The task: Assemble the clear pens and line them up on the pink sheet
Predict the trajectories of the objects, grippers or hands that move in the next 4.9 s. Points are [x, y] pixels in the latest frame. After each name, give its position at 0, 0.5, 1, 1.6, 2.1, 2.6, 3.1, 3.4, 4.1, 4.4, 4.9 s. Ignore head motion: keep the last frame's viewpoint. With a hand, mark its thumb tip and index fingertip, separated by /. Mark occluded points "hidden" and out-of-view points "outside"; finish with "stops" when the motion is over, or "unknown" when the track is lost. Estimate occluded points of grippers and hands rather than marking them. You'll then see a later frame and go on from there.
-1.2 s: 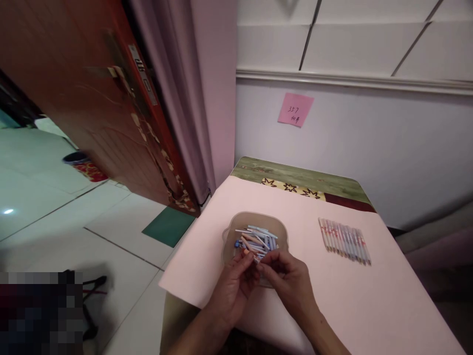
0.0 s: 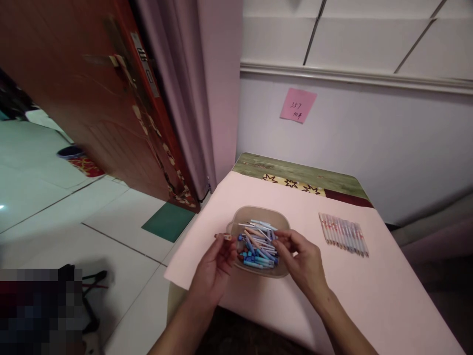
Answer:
peach pen upper barrel with brown end: [224, 237] [215, 245] [223, 241] [227, 245] [225, 246] [213, 240] [218, 243] [216, 245] [229, 253] [236, 259] [247, 275]
left hand: [225, 239]/[228, 238] [215, 247]/[217, 244] [223, 244]/[225, 240] [230, 250]/[232, 243] [226, 249]/[228, 245] [213, 244]/[215, 240] [218, 246]/[219, 242] [216, 248]/[217, 245] [229, 255]/[230, 251] [240, 262]/[242, 259] [252, 277]/[252, 275]
right hand: [274, 245]/[273, 237] [253, 238]/[251, 239] [266, 236]/[263, 238] [257, 236]/[261, 237] [278, 231]/[277, 233] [276, 239]/[275, 238] [250, 245]/[251, 247] [242, 240]/[242, 242] [258, 250]/[258, 253] [261, 275]/[258, 269] [263, 287]/[259, 289]

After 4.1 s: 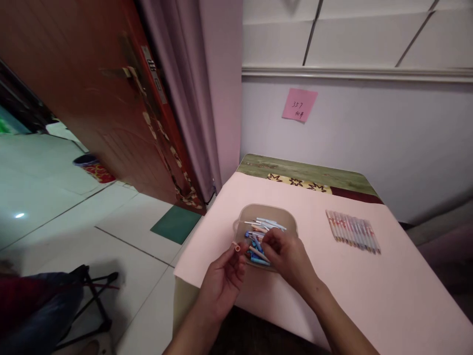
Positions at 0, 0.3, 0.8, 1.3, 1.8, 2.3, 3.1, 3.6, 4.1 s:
peach pen upper barrel with brown end: [236, 247] [244, 252] [254, 268] [257, 278] [230, 264] [231, 261] [238, 255] [223, 245] [231, 246]
peach pen lower barrel with refill: hidden hidden hidden hidden hidden [282, 218] [276, 250] [283, 267] [276, 269]
left hand: [236, 249]/[237, 245] [247, 255]/[249, 252] [260, 269]/[260, 268] [261, 279]/[264, 282] [236, 269]/[238, 262] [235, 267]/[236, 263] [243, 259]/[245, 254] [226, 249]/[227, 241] [235, 249]/[236, 243]
right hand: [265, 243]/[265, 246] [268, 264]/[265, 260] [270, 278]/[267, 280] [266, 287]/[267, 282] [262, 254]/[264, 254] [285, 226]/[281, 221] [270, 256]/[276, 263] [286, 267]/[284, 272] [278, 272]/[277, 277]

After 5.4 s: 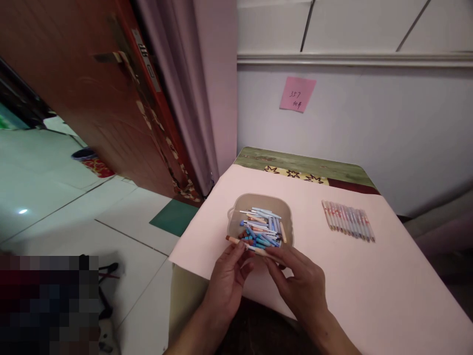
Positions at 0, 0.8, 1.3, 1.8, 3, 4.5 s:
peach pen upper barrel with brown end: [236, 242] [241, 244] [242, 241] [243, 241] [249, 243] [301, 207]
peach pen lower barrel with refill: [265, 253] [268, 256] [265, 253] [269, 255] [271, 261] [303, 230]
left hand: [245, 245]/[245, 239] [251, 245]/[252, 239] [253, 244]/[253, 239] [254, 244]/[255, 239] [263, 248]/[264, 247] [246, 224]/[243, 220]
right hand: [270, 259]/[266, 252] [274, 261]/[274, 260] [276, 261]/[275, 256] [276, 263]/[278, 252] [273, 268]/[272, 260] [304, 227]/[299, 235]

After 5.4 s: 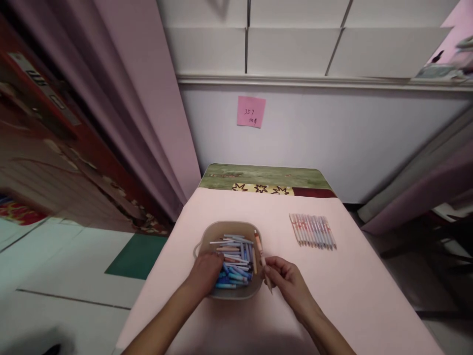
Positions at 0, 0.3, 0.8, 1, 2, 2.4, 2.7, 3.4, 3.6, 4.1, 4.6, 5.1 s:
peach pen upper barrel with brown end: [259, 244] [251, 256] [245, 267] [245, 269] [239, 276] [282, 228] [290, 225] [341, 269] [344, 270] [344, 275] [345, 282] [345, 282]
peach pen lower barrel with refill: [265, 271] [263, 270] [264, 278] [264, 281] [252, 289] [287, 244] [294, 239] [347, 286] [350, 289] [350, 293] [355, 311] [355, 311]
small brown pen topper: [222, 257] [223, 250] [226, 258] [226, 260] [232, 269] [279, 214] [286, 212] [337, 255] [339, 256] [340, 261] [339, 265] [339, 265]
left hand: [216, 267]/[223, 263] [222, 255]/[227, 251] [225, 260]/[224, 252] [222, 263]/[224, 255] [227, 269]/[227, 261] [202, 261]/[202, 250] [181, 274]/[182, 265] [193, 279]/[185, 264] [213, 297]/[213, 281] [223, 318]/[235, 314] outside/[243, 345] [175, 318]/[180, 306]
right hand: [265, 266]/[260, 269] [264, 273]/[259, 273] [266, 285]/[260, 281] [266, 288]/[260, 283] [255, 292]/[253, 289] [287, 248]/[288, 246] [295, 239]/[295, 239] [351, 288]/[349, 289] [353, 289]/[351, 289] [345, 294]/[347, 290] [260, 288]/[256, 285] [247, 288]/[248, 286]

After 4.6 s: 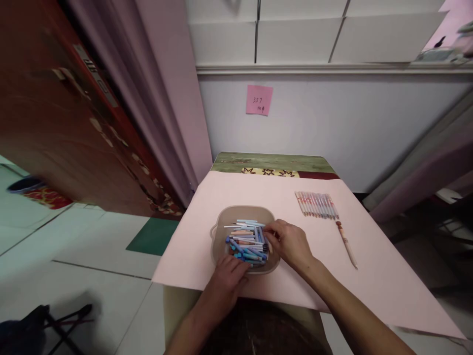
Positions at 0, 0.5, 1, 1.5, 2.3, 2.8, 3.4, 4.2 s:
thin white pen refill: hidden hidden [258, 213] [266, 220] [252, 226] hidden hidden hidden
pale peach pen barrel: hidden hidden [241, 232] [229, 232] [206, 232] [204, 246] [208, 244] [200, 244]
left hand: [246, 279]/[254, 269] [202, 241]/[204, 238] [218, 239]/[218, 237] [235, 234]/[239, 234] [199, 236]/[198, 236] [205, 236]/[205, 234] [208, 238]/[208, 232] [200, 238]/[200, 234]
right hand: [267, 232]/[264, 232] [255, 239]/[256, 239] [268, 221]/[266, 223] [275, 226]/[273, 220] [256, 229]/[254, 225] [246, 231]/[249, 232] [242, 228]/[246, 227] [263, 221]/[263, 224]

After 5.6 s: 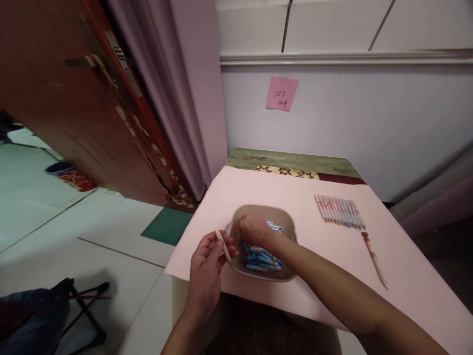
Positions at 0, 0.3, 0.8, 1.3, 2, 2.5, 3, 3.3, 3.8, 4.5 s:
pale peach pen barrel: [223, 246] [221, 243] [235, 235] [251, 239] [243, 237] [223, 236] [216, 230] [235, 231] [249, 241] [239, 239]
left hand: [224, 239]/[224, 234] [221, 237]/[223, 235] [244, 240]/[246, 237] [269, 241]/[265, 239] [245, 232]/[242, 224] [218, 228]/[221, 234] [224, 230]/[221, 227] [246, 236]/[242, 228] [253, 238]/[254, 240] [239, 232]/[239, 228]
right hand: [243, 227]/[245, 230] [268, 216]/[262, 213] [279, 226]/[274, 220] [269, 242]/[267, 240] [292, 233]/[286, 231] [248, 252]/[246, 249] [274, 221]/[269, 222] [257, 238]/[257, 243] [257, 255]/[259, 264] [278, 242]/[273, 245]

